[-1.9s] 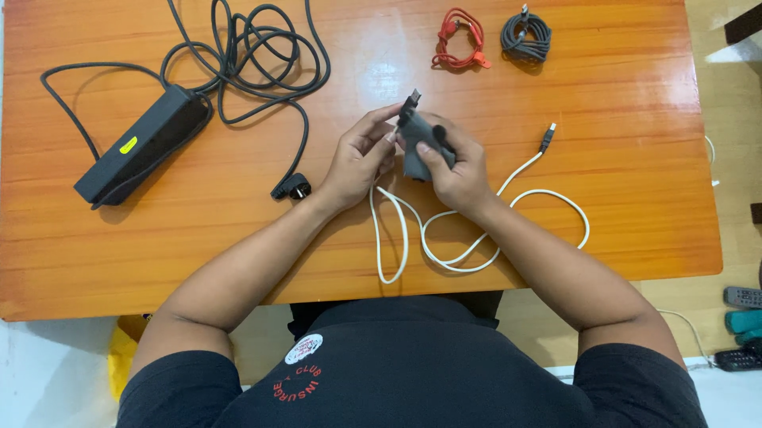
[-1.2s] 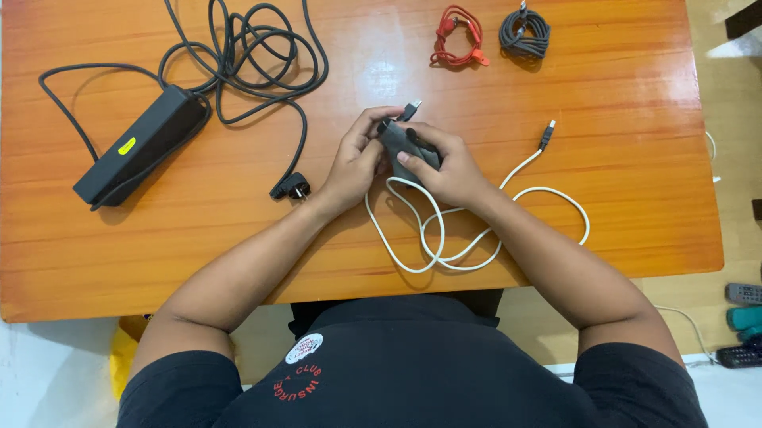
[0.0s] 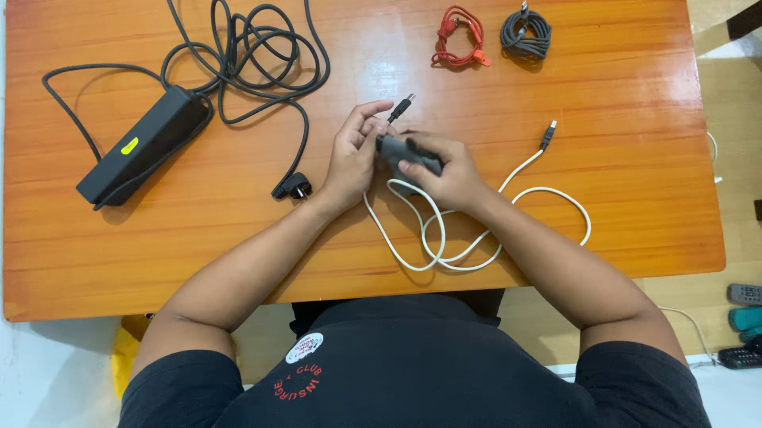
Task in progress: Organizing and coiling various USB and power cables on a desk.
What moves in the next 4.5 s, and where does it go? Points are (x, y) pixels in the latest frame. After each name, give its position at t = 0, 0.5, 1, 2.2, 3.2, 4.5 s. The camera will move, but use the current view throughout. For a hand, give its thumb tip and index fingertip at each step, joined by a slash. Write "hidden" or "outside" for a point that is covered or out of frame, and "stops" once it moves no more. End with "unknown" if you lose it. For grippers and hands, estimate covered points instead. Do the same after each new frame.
grey and yellow cloth: (407, 156) (427, 124) (408, 148) (427, 135) (420, 129) (411, 151)
left hand: (382, 121)/(391, 107) (386, 125)/(400, 113) (381, 123)/(398, 116) (391, 132)/(409, 123) (393, 135)/(408, 116) (383, 143)/(409, 120)
right hand: (405, 166)/(402, 146) (421, 130)/(423, 97) (402, 156)/(397, 124) (426, 135)/(422, 118) (413, 137)/(420, 105) (405, 158)/(402, 131)

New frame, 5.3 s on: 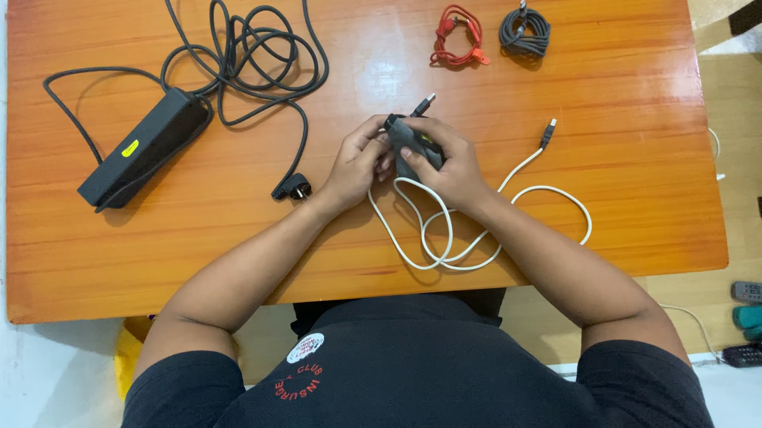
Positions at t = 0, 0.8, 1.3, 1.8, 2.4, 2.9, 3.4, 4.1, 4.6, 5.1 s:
white USB cable: (449, 222) (458, 219) (461, 218) (464, 218) (442, 223) (444, 224) (443, 224) (434, 222) stops
grey and yellow cloth: (412, 145) (448, 112) (436, 119) (432, 128) (416, 152) (423, 150) (425, 155) (442, 133) (441, 135) (434, 129)
left hand: (387, 135)/(404, 126) (386, 141)/(410, 122) (397, 140)/(407, 129) (396, 139)/(409, 141) (395, 148)/(399, 162) (402, 152)/(416, 150) (403, 155)/(401, 178) (405, 152)/(392, 185) (406, 152)/(386, 184) (397, 143)/(384, 175)
right hand: (406, 150)/(403, 122) (450, 104)/(446, 92) (437, 118)/(430, 111) (443, 126)/(423, 123) (426, 160)/(408, 148) (409, 163)/(407, 149) (411, 165)/(413, 158) (439, 134)/(433, 132) (438, 132)/(430, 134) (420, 133)/(426, 117)

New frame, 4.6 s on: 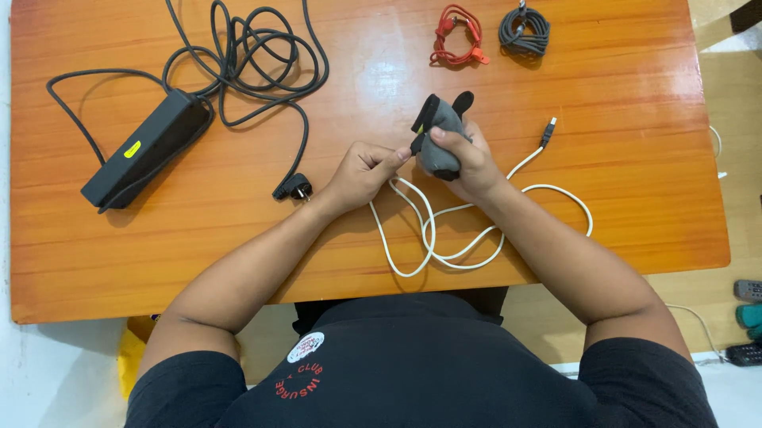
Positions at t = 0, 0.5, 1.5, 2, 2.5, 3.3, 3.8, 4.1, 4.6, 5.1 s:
white USB cable: (433, 222) (430, 221) (442, 223) (444, 223) (443, 222) (446, 223) (459, 217) (456, 219) stops
grey and yellow cloth: (441, 134) (433, 128) (412, 150) (413, 146) (411, 147) (408, 151) (436, 114) (414, 110) (321, 107) (321, 107)
left hand: (406, 152)/(386, 184) (397, 143)/(384, 175) (382, 128)/(392, 142) (385, 131)/(392, 144) (378, 128)/(386, 144) (384, 132)/(394, 141) (390, 134)/(404, 141) (388, 142)/(401, 139) (421, 177)/(413, 156) (422, 194)/(423, 184)
right hand: (437, 131)/(430, 134) (419, 132)/(425, 116) (401, 165)/(397, 131) (400, 161)/(400, 123) (399, 161)/(396, 126) (394, 168)/(393, 133) (424, 120)/(435, 88) (413, 138)/(415, 99) (466, 132)/(409, 134) (545, 39)/(487, 71)

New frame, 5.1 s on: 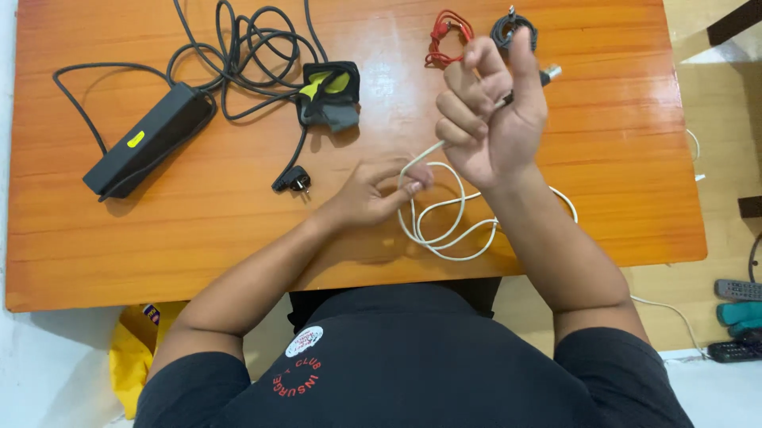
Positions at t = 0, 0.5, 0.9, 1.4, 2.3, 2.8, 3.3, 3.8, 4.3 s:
white USB cable: (446, 202) (442, 202) (431, 193) (475, 190) (481, 177) (432, 207) (444, 186) (508, 230) (424, 203)
left hand: (417, 179)/(418, 171) (380, 160)/(370, 147) (382, 124)/(366, 118) (434, 195)/(413, 205) (438, 206)/(439, 196) (424, 210)/(431, 208) (432, 172)/(423, 146) (429, 223)/(417, 221) (417, 125)/(396, 130)
right hand: (531, 35)/(478, 61) (338, 160)/(334, 304) (419, 103)/(365, 96) (548, 112)/(411, 122) (548, 155)/(555, 85) (410, 223)/(346, 201) (450, 171)/(446, 111) (623, 179)/(543, 77) (422, 183)/(384, 172)

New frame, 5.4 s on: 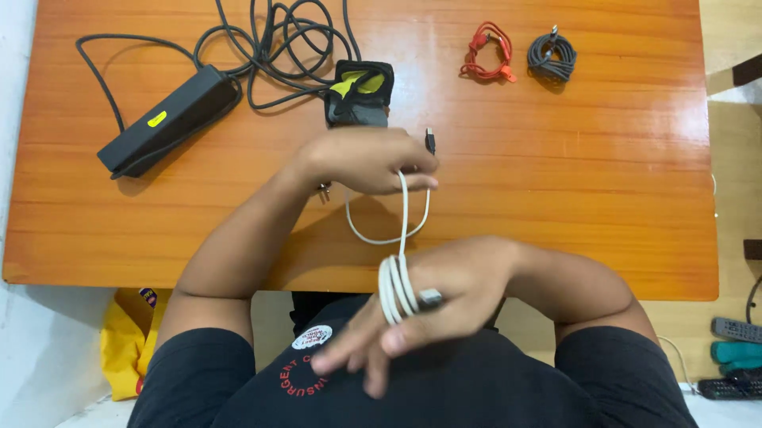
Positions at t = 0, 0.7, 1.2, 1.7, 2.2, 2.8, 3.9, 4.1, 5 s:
white USB cable: (398, 279) (494, 177) (404, 243) (468, 128) (487, 198) (414, 192) (412, 227) (402, 190) (488, 92)
left hand: (435, 187)/(407, 181) (437, 248)/(442, 242) (420, 166)/(394, 159) (391, 130)/(369, 131) (444, 236)/(444, 229) (394, 172)/(372, 172) (414, 101)/(392, 102) (406, 87)/(382, 88) (454, 118)/(465, 83)
right hand: (394, 351)/(337, 379) (498, 162)/(479, 38) (391, 288)/(324, 267) (427, 166)/(393, 144) (475, 217)/(394, 127) (391, 233)/(374, 234) (393, 284)/(387, 282) (385, 237)/(365, 236) (502, 36)/(473, 71)

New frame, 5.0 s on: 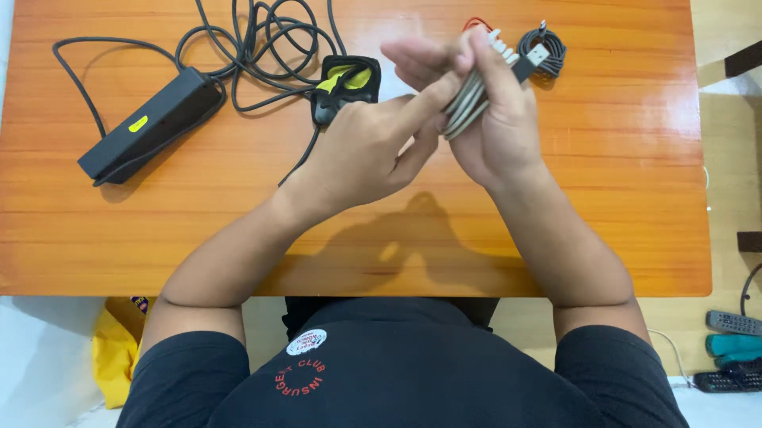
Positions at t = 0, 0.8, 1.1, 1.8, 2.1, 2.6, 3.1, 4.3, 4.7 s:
white USB cable: (474, 93) (449, 92) (449, 100) (420, 102) (419, 103) (411, 108) (395, 98) (388, 86) (398, 88)
left hand: (440, 120)/(450, 84) (416, 76)/(423, 106) (419, 88)/(417, 107) (402, 74)/(400, 95) (396, 63)/(400, 95) (397, 59)/(395, 93) (368, 33)/(384, 72) (352, 35)/(359, 72) (402, 60)/(385, 80)
right hand: (487, 35)/(457, 72) (450, 89)/(460, 151) (443, 136)/(452, 161) (419, 82)/(434, 90) (422, 76)/(434, 88) (412, 98)/(424, 95) (405, 104)/(398, 77) (379, 117)/(425, 79) (397, 94)/(424, 78)

